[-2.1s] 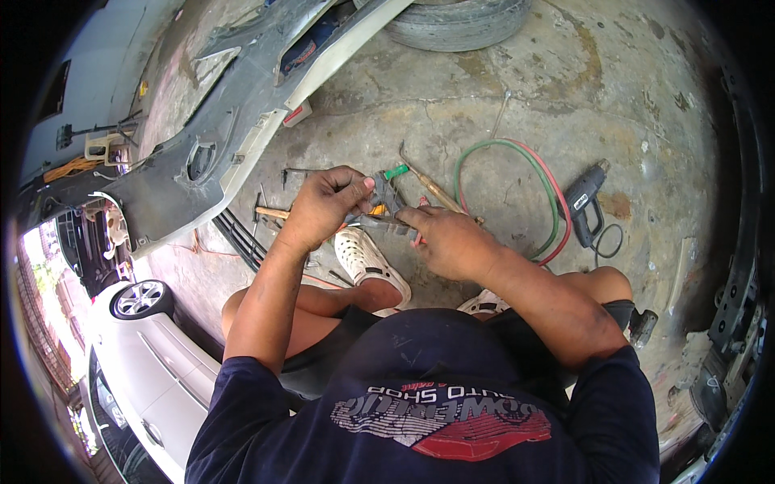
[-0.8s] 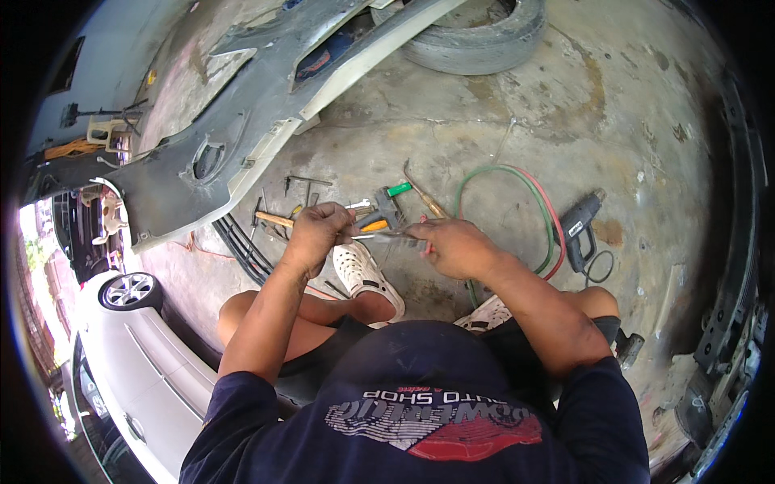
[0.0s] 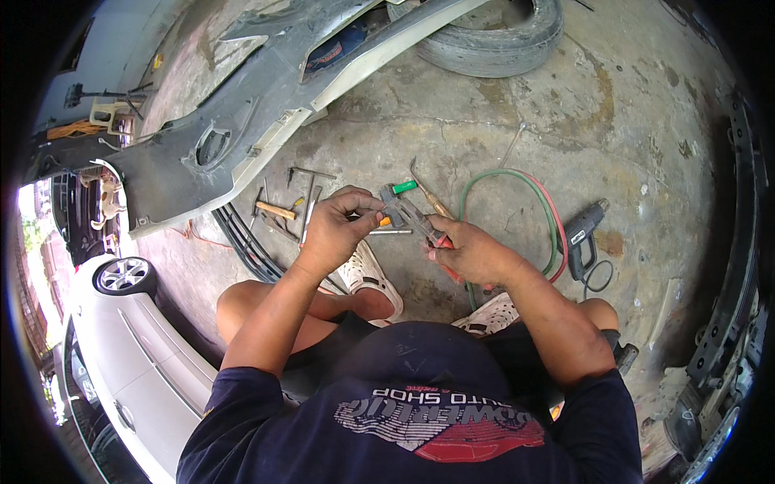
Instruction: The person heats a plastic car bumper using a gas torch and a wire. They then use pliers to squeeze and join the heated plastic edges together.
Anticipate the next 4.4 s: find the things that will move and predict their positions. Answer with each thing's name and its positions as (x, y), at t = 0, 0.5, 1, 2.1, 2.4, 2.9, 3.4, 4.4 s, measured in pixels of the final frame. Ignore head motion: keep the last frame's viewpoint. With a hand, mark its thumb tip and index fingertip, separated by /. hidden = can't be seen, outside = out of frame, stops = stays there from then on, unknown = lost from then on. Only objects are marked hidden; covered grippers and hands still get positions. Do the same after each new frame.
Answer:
red-handled pliers: (434, 235) (431, 234) (434, 233) (435, 218) (439, 225) (434, 228) (438, 223) (445, 217)
short thin metal wire: (374, 212) (388, 218) (401, 225) (397, 199) (397, 202) (401, 196) (401, 194) (400, 203)
left hand: (380, 217)/(380, 207) (382, 219)/(384, 209) (393, 218)/(394, 220) (399, 205)/(400, 211) (396, 209)/(399, 214) (401, 205)/(401, 210) (398, 202)/(404, 206) (400, 216)/(405, 204)
right hand: (430, 253)/(426, 236) (426, 251)/(420, 226) (423, 245)/(433, 228) (437, 230)/(441, 208) (426, 233)/(430, 215) (428, 236)/(436, 222) (429, 237)/(431, 217) (429, 231)/(435, 211)

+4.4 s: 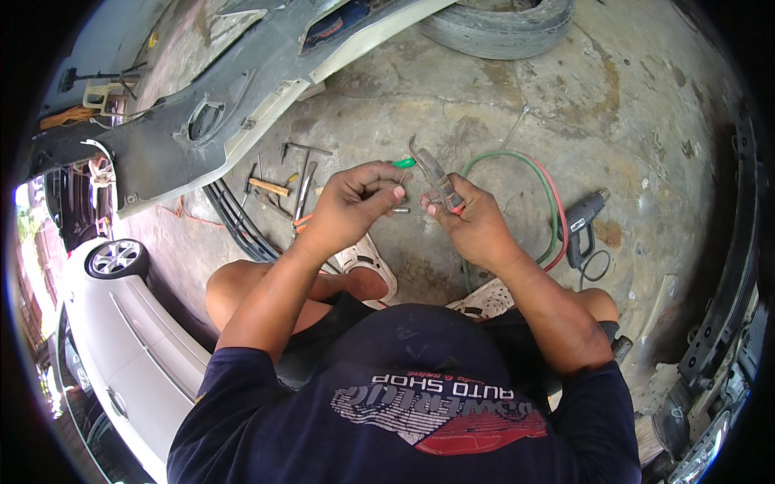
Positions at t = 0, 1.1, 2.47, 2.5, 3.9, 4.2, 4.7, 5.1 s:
red-handled pliers: (448, 195) (455, 202) (374, 124) (373, 122) (434, 101) (424, 93) (424, 99) (413, 128)
short thin metal wire: (402, 178) hidden hidden hidden (434, 69) (422, 63) (418, 69) (395, 93)
gray plastic car bumper: (274, 57) (274, 57) (285, 58) (283, 57) (334, 51) stops
left hand: (402, 192)/(407, 180) (427, 180)/(417, 173) (275, 132)/(286, 100) (273, 132)/(284, 100) (371, 147)/(388, 114) (372, 146)/(389, 114) (375, 143)/(394, 109) (376, 136)/(393, 109)
right hand: (431, 208)/(437, 189) (439, 216)/(442, 199) (358, 135)/(371, 131) (358, 136)/(371, 132) (415, 107)/(422, 111) (404, 97)/(411, 101) (403, 106)/(414, 107) (403, 140)/(412, 129)

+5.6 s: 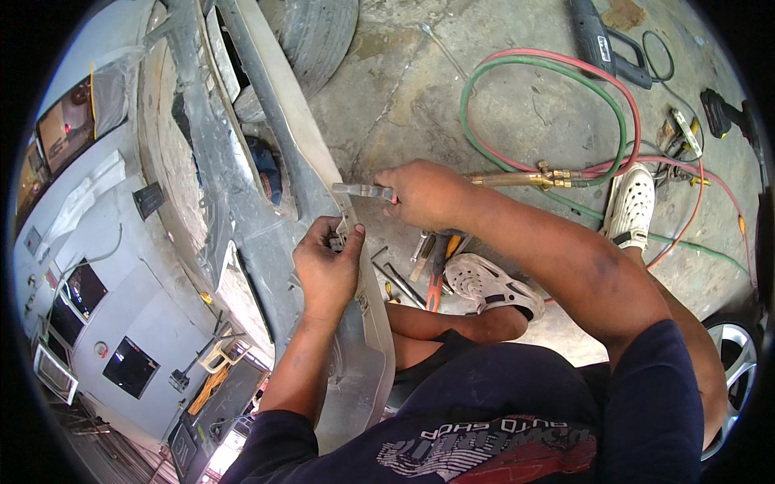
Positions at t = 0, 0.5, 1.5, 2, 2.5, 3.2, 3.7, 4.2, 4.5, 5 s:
red-handled pliers: (381, 192) (395, 193) (390, 189) (393, 202) (394, 216) (397, 219) (389, 222) (388, 221) (388, 222) (412, 207)
short thin metal wire: (332, 191) (345, 205) (341, 205) stops
gray plastic car bumper: (268, 227) (267, 230) (269, 229) (264, 232) (259, 239) (258, 236) stops
left hand: (357, 229)/(347, 227) (354, 227)/(348, 228) (354, 230)/(347, 226) (348, 223)/(336, 216) (345, 228)/(337, 224) (343, 228)/(338, 225) (339, 226)/(335, 226) (336, 223)/(337, 228) (335, 219)/(337, 226) (336, 221)/(329, 220)
right hand: (391, 214)/(390, 191) (423, 202)/(391, 183) (421, 200)/(395, 189) (419, 212)/(405, 198) (413, 228)/(400, 207) (409, 240)/(398, 213) (396, 242)/(387, 215) (390, 247)/(389, 230) (393, 262)/(395, 248) (417, 240)/(406, 221)

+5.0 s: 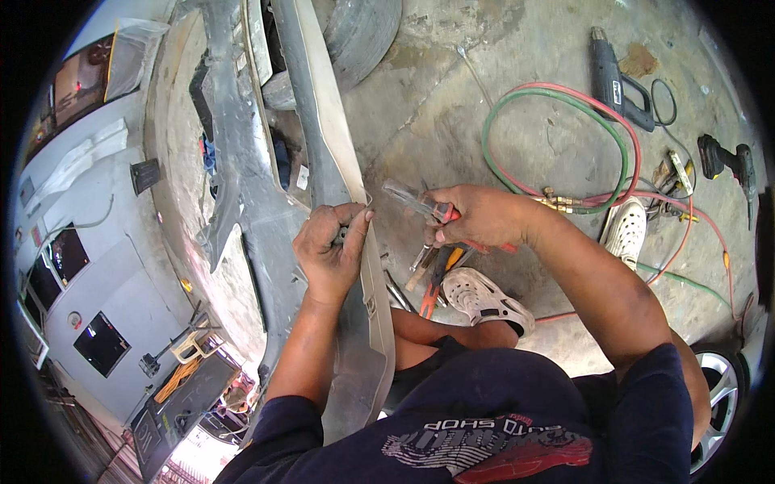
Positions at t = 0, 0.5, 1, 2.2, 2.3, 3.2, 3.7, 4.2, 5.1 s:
red-handled pliers: (436, 211) (419, 218) (412, 217) (408, 215) (417, 201) (393, 190) (393, 201) stops
left hand: (364, 212)/(357, 211) (353, 210)/(349, 206) (355, 203)/(351, 195) (351, 199)/(348, 199) (347, 200)/(346, 198) (374, 224)/(356, 188) (369, 212)/(368, 202) (352, 207)/(361, 217) (354, 207)/(365, 215)
right hand: (438, 241)/(427, 223) (416, 246)/(408, 238) (402, 247)/(393, 234) (399, 238)/(396, 219) (397, 229)/(394, 211) (382, 209)/(385, 203) (381, 217)/(380, 214) (373, 217)/(374, 213) (374, 215)/(373, 218)

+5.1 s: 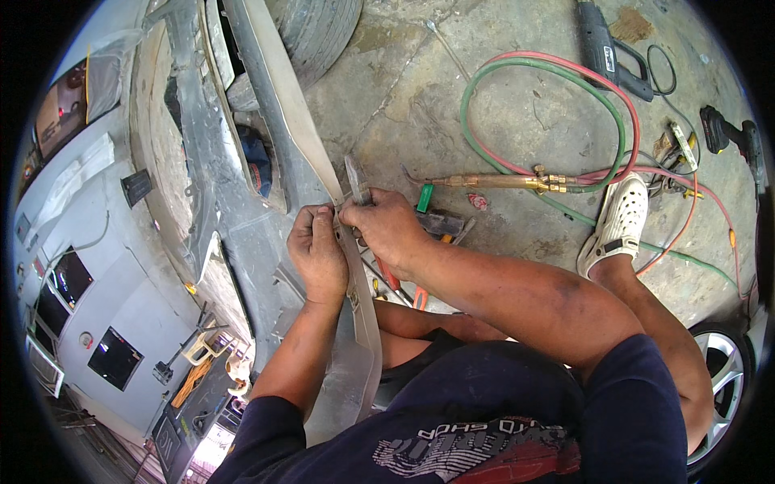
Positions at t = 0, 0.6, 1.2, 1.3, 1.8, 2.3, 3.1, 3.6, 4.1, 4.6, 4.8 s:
red-handled pliers: (362, 197) (364, 200) (365, 199) (365, 199) (371, 194) (378, 190) (402, 185) (410, 224) stops
short thin metal wire: (338, 209) (339, 209) (341, 207) (343, 203) (345, 201) (349, 207) (362, 200) (363, 202) (358, 208) stops
gray plastic car bumper: (257, 221) (255, 225) (255, 224) (255, 224) (253, 224) (247, 231) stops
left hand: (322, 209)/(336, 216) (323, 206)/(336, 216) (324, 207)/(337, 217) (324, 207)/(337, 218) (329, 207)/(335, 212) (344, 211)/(347, 212) (358, 219)/(352, 218) (355, 217)/(350, 218) (353, 217)/(349, 218) (351, 215)/(348, 219) (360, 218)/(348, 212)
right hand: (345, 214)/(346, 217) (346, 215)/(346, 217) (346, 214)/(347, 217) (346, 214)/(346, 217) (351, 208)/(353, 212) (348, 210)/(356, 200) (383, 221)/(384, 189) (414, 238)/(378, 194) (405, 240)/(371, 194) (400, 244)/(373, 198) (398, 241)/(388, 207)

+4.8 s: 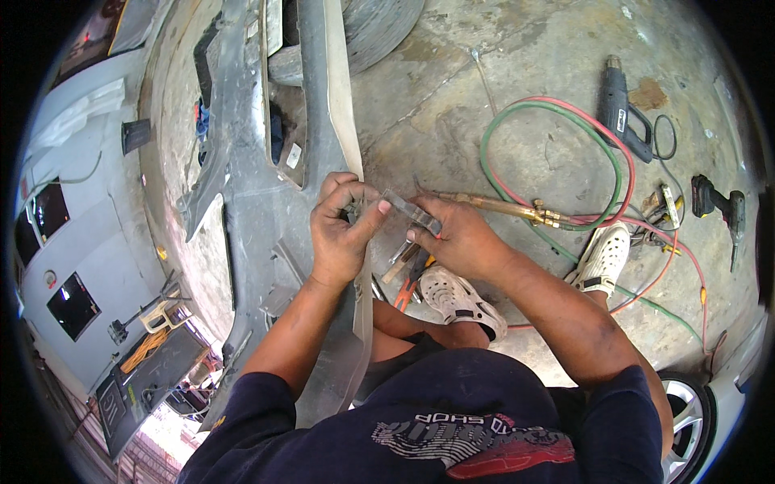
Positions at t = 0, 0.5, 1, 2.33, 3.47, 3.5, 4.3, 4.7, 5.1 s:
red-handled pliers: (425, 220) (443, 245) (439, 226) (435, 214) (402, 193) (401, 193) (406, 194) (403, 194) (387, 201)
short thin metal wire: (383, 195) (399, 226) (399, 210) (394, 202) (371, 191) (372, 191) (377, 187) (375, 187) (360, 193)
left hand: (386, 207)/(374, 200) (402, 249)/(392, 205) (391, 233)/(387, 205) (396, 224)/(381, 196) (365, 221)/(362, 193) (366, 220)/(362, 192) (368, 215)/(365, 194) (368, 214)/(362, 195) (365, 214)/(359, 197)
right hand: (413, 237)/(408, 204) (429, 274)/(421, 240) (424, 255)/(420, 237) (425, 238)/(421, 221) (379, 199)/(378, 203) (379, 198)/(379, 203) (386, 196)/(383, 203) (384, 196)/(382, 202) (375, 207)/(382, 197)

